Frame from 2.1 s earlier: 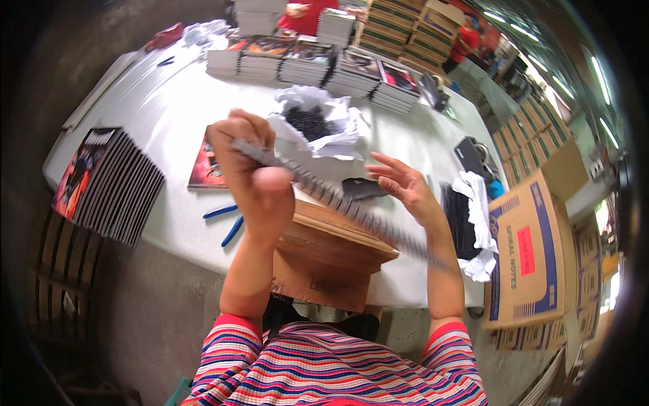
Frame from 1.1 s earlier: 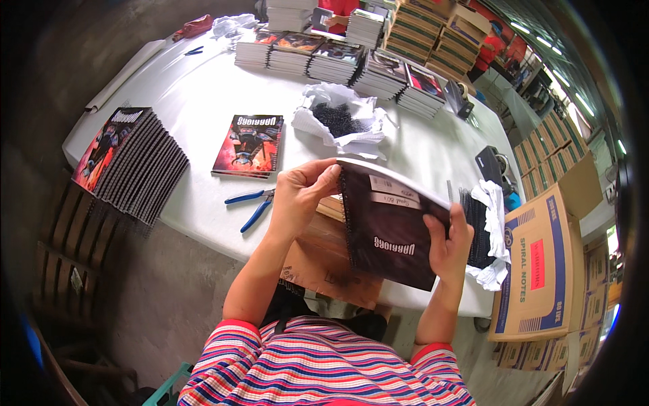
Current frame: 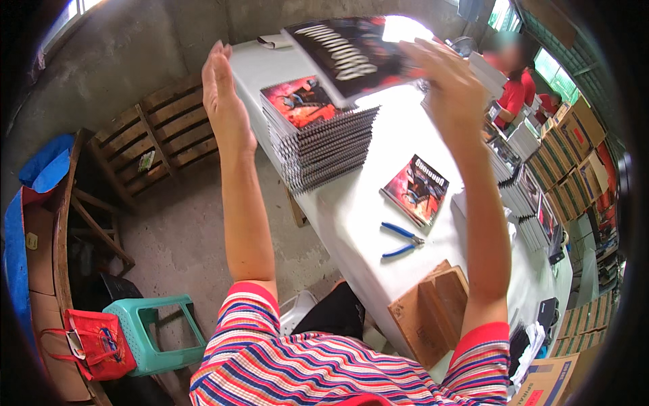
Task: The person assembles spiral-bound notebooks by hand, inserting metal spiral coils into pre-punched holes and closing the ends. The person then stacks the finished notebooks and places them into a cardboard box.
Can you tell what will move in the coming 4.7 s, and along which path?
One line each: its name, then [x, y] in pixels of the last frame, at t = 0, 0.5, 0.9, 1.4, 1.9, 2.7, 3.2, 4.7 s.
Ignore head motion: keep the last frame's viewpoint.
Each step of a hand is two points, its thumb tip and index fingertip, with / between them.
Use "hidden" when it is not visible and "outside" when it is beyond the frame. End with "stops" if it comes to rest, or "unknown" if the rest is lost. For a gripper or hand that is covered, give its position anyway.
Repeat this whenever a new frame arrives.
Warriors notebook with red and black cover: [360, 56] [311, 99] stops
Warriors notebook with red and black cover: [416, 190] [416, 190] [416, 190] [444, 175] [429, 323] [485, 269] [437, 284] [458, 282]
black spiral coil: hidden hidden hidden hidden hidden hidden [520, 315] [493, 338]
left hand: [217, 59]/[220, 48] [264, 87]/[251, 85] [232, 94]/[223, 93] [368, 176]/[336, 136] [410, 298]/[421, 288] [434, 259]/[436, 250] [401, 271]/[413, 258] [479, 330]/[486, 317]
right hand: [429, 72]/[403, 45] [366, 103]/[381, 86] [408, 146]/[426, 148] [450, 180]/[463, 160] [453, 347]/[463, 338] [493, 325]/[499, 320] [512, 322]/[517, 319] [489, 335]/[494, 322]

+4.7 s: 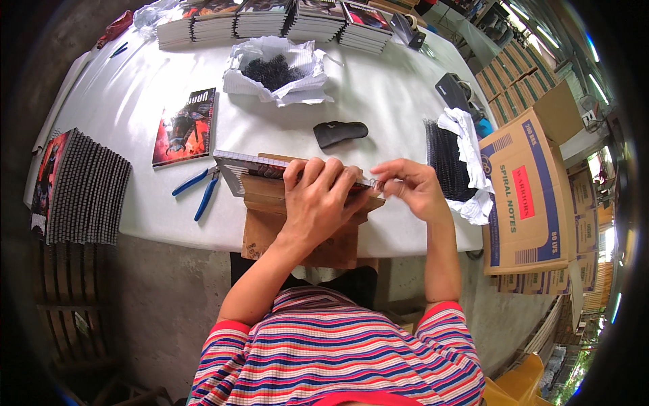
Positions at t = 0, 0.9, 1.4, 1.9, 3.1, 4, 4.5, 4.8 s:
Warriors notebook with red and black cover: [284, 170] [285, 175] [287, 177] [287, 179] [290, 178] [336, 214] [339, 180] [329, 188]
black curved rubber pad: [340, 133] [334, 134] [424, 198] [342, 164] [279, 159] hidden hidden hidden
black spiral coil: [390, 189] [386, 186] [397, 199] [387, 200] [315, 173] [341, 225] [286, 202] [276, 206]
left hand: [364, 191]/[354, 175] [350, 192]/[323, 177] [352, 194]/[321, 177] [343, 191]/[299, 141] [288, 170]/[222, 146] [185, 174]/[219, 75] [238, 137]/[258, 138] [240, 143]/[251, 135]
right hand: [382, 188]/[373, 170] [353, 139]/[349, 132] [410, 187]/[414, 178] [351, 162]/[353, 153] [296, 151]/[268, 146] [363, 134]/[341, 97] [377, 155]/[388, 113] [369, 166]/[379, 126]

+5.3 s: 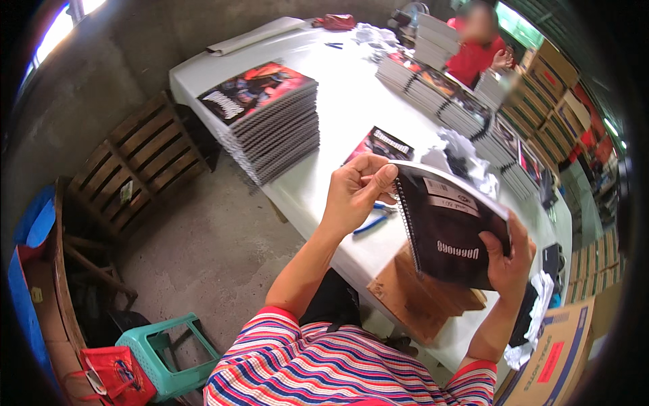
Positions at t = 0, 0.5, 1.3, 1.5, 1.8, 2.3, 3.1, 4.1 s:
Warriors notebook with red and black cover: [449, 225] [375, 94] [247, 91] [255, 90] stops
Warriors notebook with red and black cover: [380, 148] [380, 148] [380, 148] [380, 148] [380, 148] [387, 164] [416, 310] [477, 221]
black spiral coil: [407, 221] [366, 86] [248, 103] [259, 105] [272, 100] [272, 100] hidden hidden
left hand: [393, 166]/[393, 169] [257, 93]/[281, 72] [217, 86]/[208, 87] [212, 83]/[208, 84] [188, 89]/[197, 82] [330, 183]/[316, 157] [386, 277]/[399, 269] [419, 220]/[418, 207]
right hand: [479, 236]/[498, 206] [428, 87]/[407, 63] [294, 71]/[311, 55] [305, 80]/[315, 77] [321, 78]/[325, 73] [393, 172]/[419, 168] [453, 334]/[466, 322] [501, 270]/[509, 263]

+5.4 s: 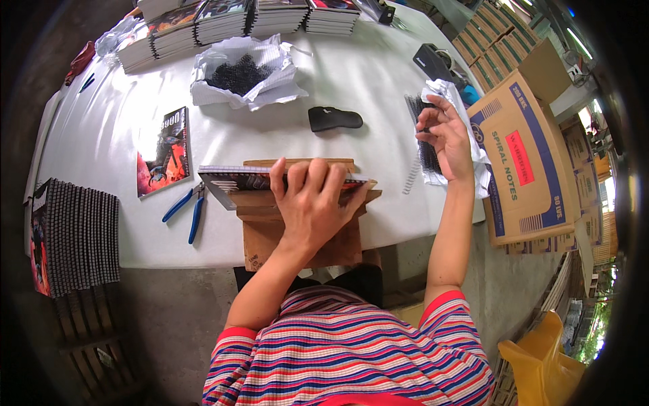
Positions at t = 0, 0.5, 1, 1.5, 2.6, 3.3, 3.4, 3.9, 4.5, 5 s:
Warriors notebook with red and black cover: [279, 181] [276, 175] [275, 169] [274, 168] [277, 175] [273, 180] [271, 178] [289, 173] [300, 171] [299, 169]
black curved rubber pad: [335, 119] [335, 119] [335, 119] [335, 119] [335, 119] [401, 163] [389, 180] [335, 154] [306, 154] [284, 123]
black spiral coil: [417, 157] [394, 164] [388, 167] [389, 178] [401, 204] [392, 184] [385, 187] [380, 181] [349, 171] [306, 171]
left hand: [360, 181]/[337, 174] [361, 180]/[337, 171] [362, 182]/[338, 170] [361, 185]/[338, 164] [341, 185]/[315, 169] [347, 188]/[312, 173] [346, 190]/[313, 174] [341, 184]/[294, 157] [301, 179]/[256, 165] [284, 176]/[225, 158]
right hand: [434, 123]/[428, 96] [386, 166]/[383, 157] [384, 174]/[380, 166] [392, 175]/[378, 169] [378, 129]/[361, 133] [386, 173]/[376, 162] [376, 187]/[363, 175] [339, 148]/[327, 143] [307, 153]/[292, 151] [286, 142]/[264, 133]

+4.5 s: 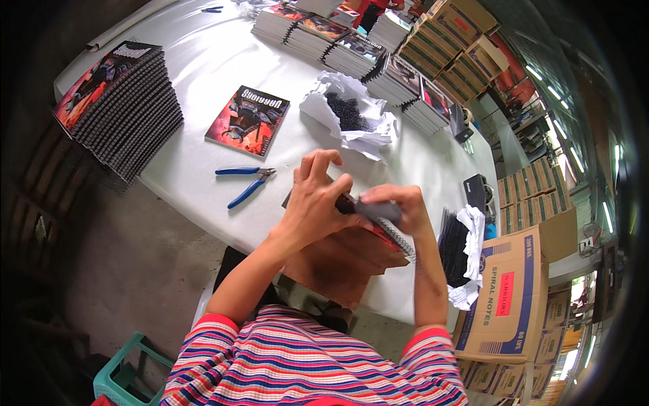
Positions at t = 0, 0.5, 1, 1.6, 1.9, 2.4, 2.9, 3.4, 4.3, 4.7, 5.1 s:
Warriors notebook with red and black cover: [355, 218] [356, 216] [354, 218] [424, 225] [374, 227] [353, 222] [347, 227] [312, 162] [92, 85] [102, 76] [102, 76]
Warriors notebook with red and black cover: [247, 121] [247, 121] [247, 121] [247, 121] [247, 121] [247, 121] [247, 121] [247, 121] [247, 121] [247, 121] [273, 124]
black curved rubber pad: [375, 209] [376, 178] [361, 178] [394, 205] stops
black spiral coil: [398, 239] [375, 220] [367, 218] [420, 222] [323, 245] [299, 226] [293, 225] [247, 184] [98, 93] [110, 85] [110, 85]
left hand: [363, 224]/[343, 192] [352, 214]/[325, 171] [346, 218]/[310, 165] [413, 193]/[330, 125] [316, 109]/[324, 122] [278, 154]/[276, 169] [277, 160]/[284, 154] [161, 146]/[154, 104] [48, 106]/[64, 93] [26, 133]/[42, 113] [246, 132]/[222, 111]
right hand: [376, 209]/[368, 201] [367, 192]/[359, 175] [353, 191]/[342, 167] [404, 196]/[403, 171] [398, 201]/[397, 166] [382, 213]/[395, 189] [378, 224]/[382, 201] [367, 158]/[381, 117] [164, 26]/[170, 27] [193, 44]/[218, 36] [294, 116]/[300, 123]

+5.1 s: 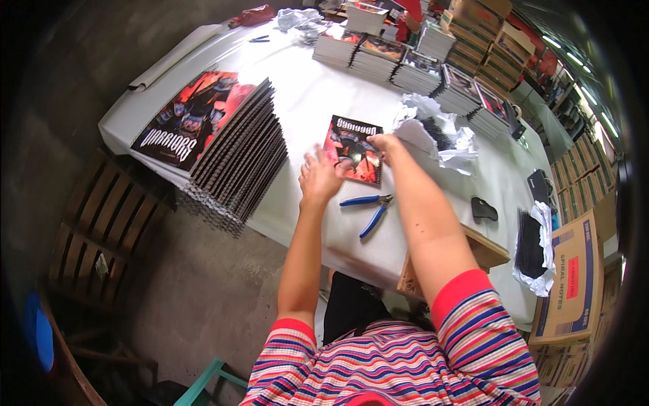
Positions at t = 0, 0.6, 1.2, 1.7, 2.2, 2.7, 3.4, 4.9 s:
Warriors notebook with red and black cover: [353, 150] [337, 154] [437, 257] [447, 276] [448, 251] [440, 224] [450, 226] [454, 224]
black spiral coil: hidden hidden hidden hidden hidden hidden [518, 201] [507, 252]
left hand: [345, 164]/[314, 146] [319, 174]/[300, 160] [399, 257]/[395, 248] [407, 270]/[401, 250] [393, 260]/[396, 246] [388, 231]/[385, 229] [495, 245]/[488, 222] [486, 244]/[482, 227]
right hand: [364, 139]/[369, 145] [344, 139]/[347, 140] [469, 281]/[461, 254] [476, 284]/[490, 276] [475, 276]/[482, 264] [500, 231]/[497, 222] [522, 212]/[522, 200] [501, 248]/[497, 236]

